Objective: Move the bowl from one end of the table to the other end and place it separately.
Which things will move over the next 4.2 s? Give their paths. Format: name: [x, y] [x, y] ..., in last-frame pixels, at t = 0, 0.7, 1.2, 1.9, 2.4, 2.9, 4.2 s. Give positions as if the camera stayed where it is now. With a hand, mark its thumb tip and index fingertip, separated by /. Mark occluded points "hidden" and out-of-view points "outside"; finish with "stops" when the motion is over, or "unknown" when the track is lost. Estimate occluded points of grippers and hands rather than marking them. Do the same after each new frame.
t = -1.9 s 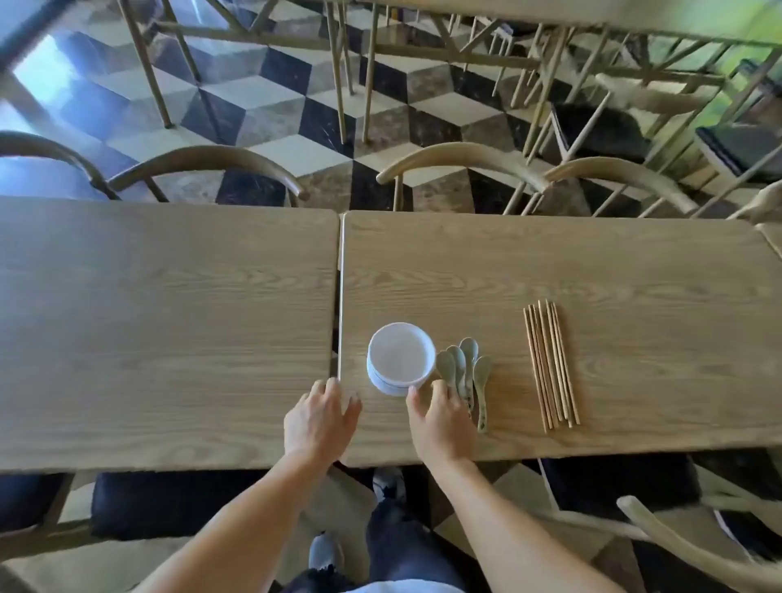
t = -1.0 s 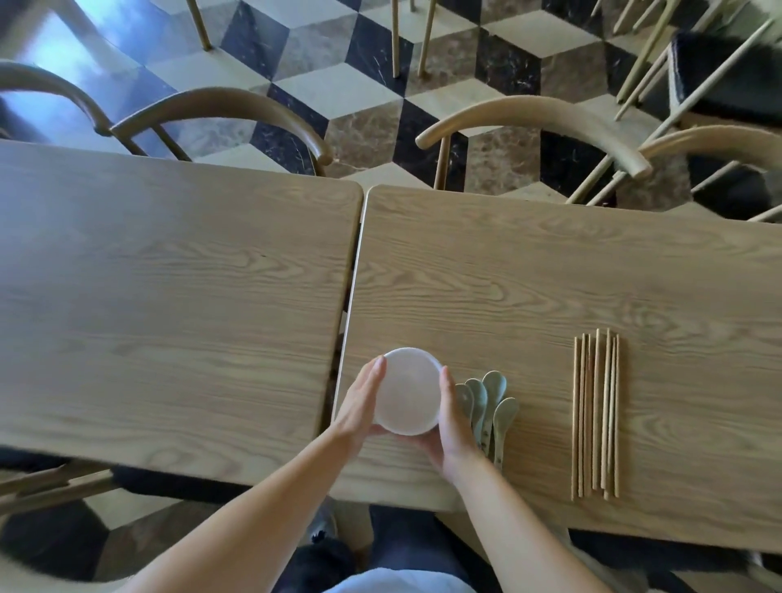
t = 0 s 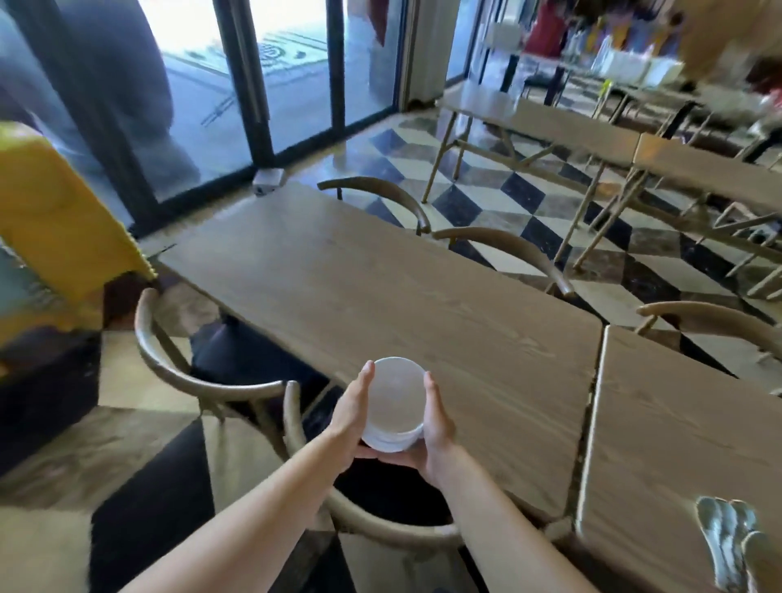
white bowl: [395, 397] [370, 305] [376, 262] [374, 265] [375, 266] [382, 251] [396, 368]
left hand: [373, 362]/[378, 384] [362, 273]/[364, 296] [372, 240]/[374, 259] [362, 240]/[366, 255] [349, 317]/[341, 298] [355, 316]/[344, 299] [355, 319]/[344, 300]
right hand: [424, 371]/[397, 395] [394, 293]/[375, 311] [397, 250]/[384, 263] [384, 260]/[396, 272] [389, 271]/[395, 274] [398, 264]/[399, 257] [412, 380]/[416, 384]

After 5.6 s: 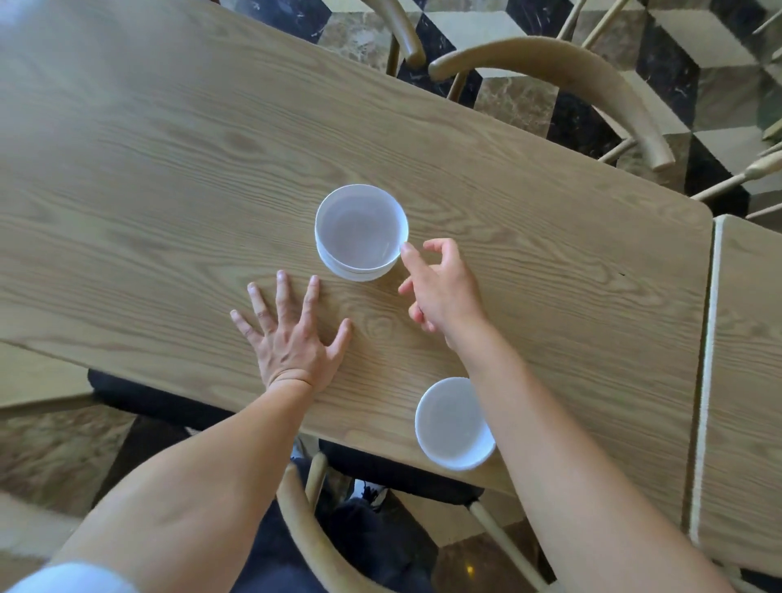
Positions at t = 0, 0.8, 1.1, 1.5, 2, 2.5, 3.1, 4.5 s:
white bowl: [362, 229] [428, 226] [485, 327] [482, 317] [504, 217] [527, 158] [530, 148] [520, 153]
white bowl: hidden [354, 236] [354, 236] [354, 236] [354, 236] [354, 236] [354, 236] [386, 385]
left hand: [348, 321]/[312, 280] [345, 323]/[310, 282] [347, 322]/[311, 281] [347, 323]/[313, 280] [347, 322]/[308, 284] [345, 328]/[307, 294] [344, 325]/[308, 288] [337, 333]/[316, 287]
right hand: [405, 242]/[419, 245] [463, 251]/[474, 252] [516, 350]/[531, 352] [512, 339]/[527, 342] [534, 244]/[544, 238] [548, 184]/[557, 181] [544, 183]/[541, 190] [420, 403]/[427, 404]

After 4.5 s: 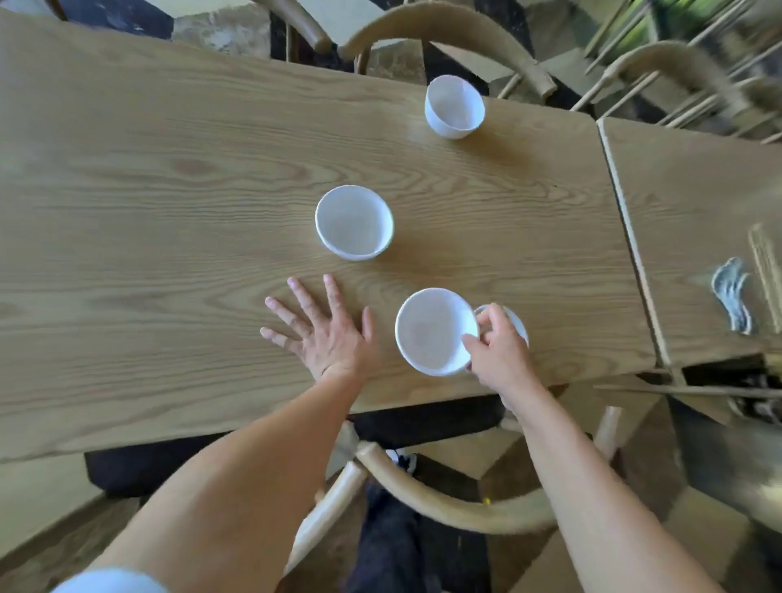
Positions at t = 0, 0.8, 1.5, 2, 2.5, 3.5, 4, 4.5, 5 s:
white bowl: [436, 331] [136, 367] [100, 373] stops
white bowl: [354, 223] [354, 223] [354, 223] [354, 223] [354, 223] [121, 251] [105, 208] [118, 60] [109, 46]
left hand: [367, 312]/[328, 279] outside outside [3, 361]/outside [4, 363]/outside [26, 339]/outside [13, 195]/outside [20, 186]/outside [26, 193]/outside
right hand: [467, 336]/[475, 332] [189, 367]/[187, 359] [156, 372]/[148, 363] [137, 396]/[170, 379] [305, 318]/[303, 331] [166, 266]/[162, 261] [141, 223]/[142, 221] [149, 85]/[148, 84] [131, 58]/[149, 83]

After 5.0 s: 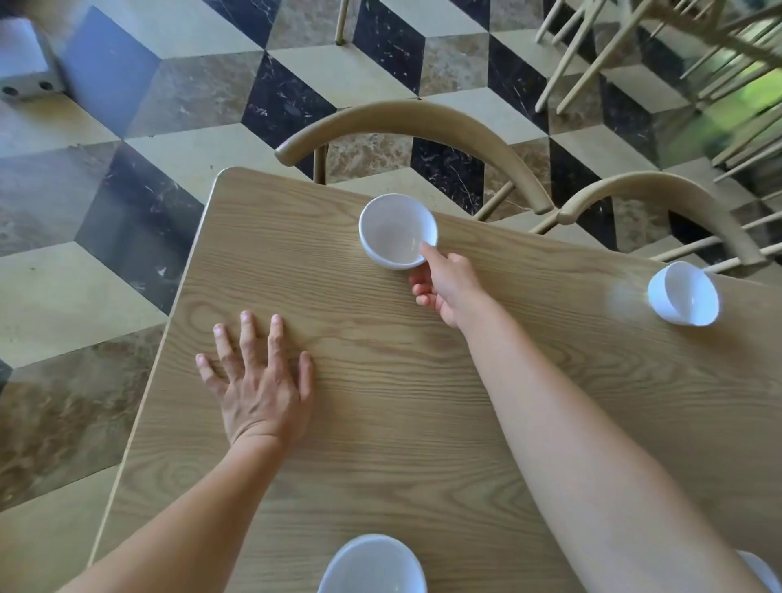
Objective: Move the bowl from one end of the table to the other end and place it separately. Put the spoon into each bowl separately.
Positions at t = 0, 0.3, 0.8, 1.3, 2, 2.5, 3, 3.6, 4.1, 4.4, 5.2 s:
left hand: [302, 358]/[271, 324] [305, 356]/[272, 320] outside unknown
right hand: [419, 247]/[422, 264] [455, 357]/[454, 369] outside outside outside outside outside outside outside outside outside

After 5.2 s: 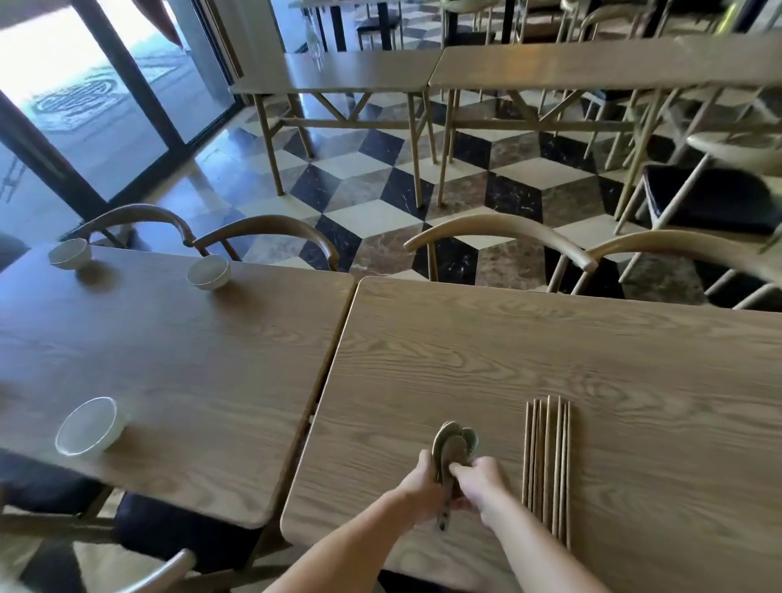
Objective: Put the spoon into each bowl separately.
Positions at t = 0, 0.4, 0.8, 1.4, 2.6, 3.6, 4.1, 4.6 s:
bunch of ceramic spoons: [451, 460] [391, 435] [257, 441] [98, 466] [32, 420] [29, 425] stops
ceramic spoon: hidden hidden hidden hidden [14, 415] [72, 425] [82, 427] [81, 429]
left hand: [457, 486]/[437, 475] [384, 472]/[393, 474] [236, 484]/[246, 476] [77, 502]/[84, 493] [28, 428]/[36, 428] [19, 438]/[16, 436] [27, 431]/[21, 438] [30, 424]/[19, 434]
right hand: [445, 472]/[447, 481] [387, 437]/[392, 444] [256, 442]/[255, 449] [91, 460]/[76, 472] [27, 439]/[20, 446] [94, 428]/[91, 440] [108, 427]/[111, 439] [98, 437]/[105, 444]

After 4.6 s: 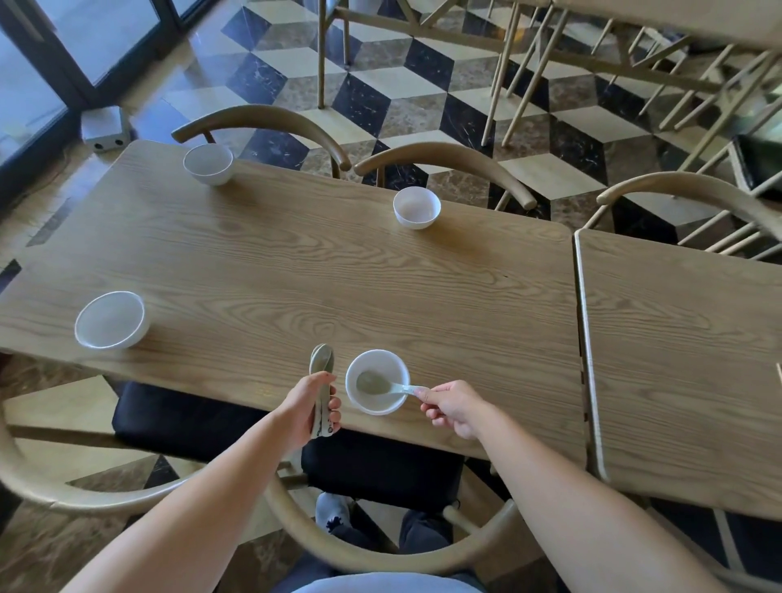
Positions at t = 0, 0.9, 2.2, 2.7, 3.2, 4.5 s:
bunch of ceramic spoons: [321, 383] [390, 341] [423, 264] [417, 275] [418, 283] outside
ceramic spoon: [385, 386] hidden [404, 393] stops
ceramic spoon: hidden [416, 342] [439, 200] [425, 205] stops
left hand: [338, 382]/[331, 394] [429, 349]/[432, 356] [427, 261]/[436, 271] [420, 272]/[429, 282] [421, 281]/[430, 291] outside
right hand: [413, 396]/[418, 402] [427, 378]/[433, 383] [458, 203]/[461, 208] [444, 209]/[447, 213] [448, 218]/[451, 216] outside

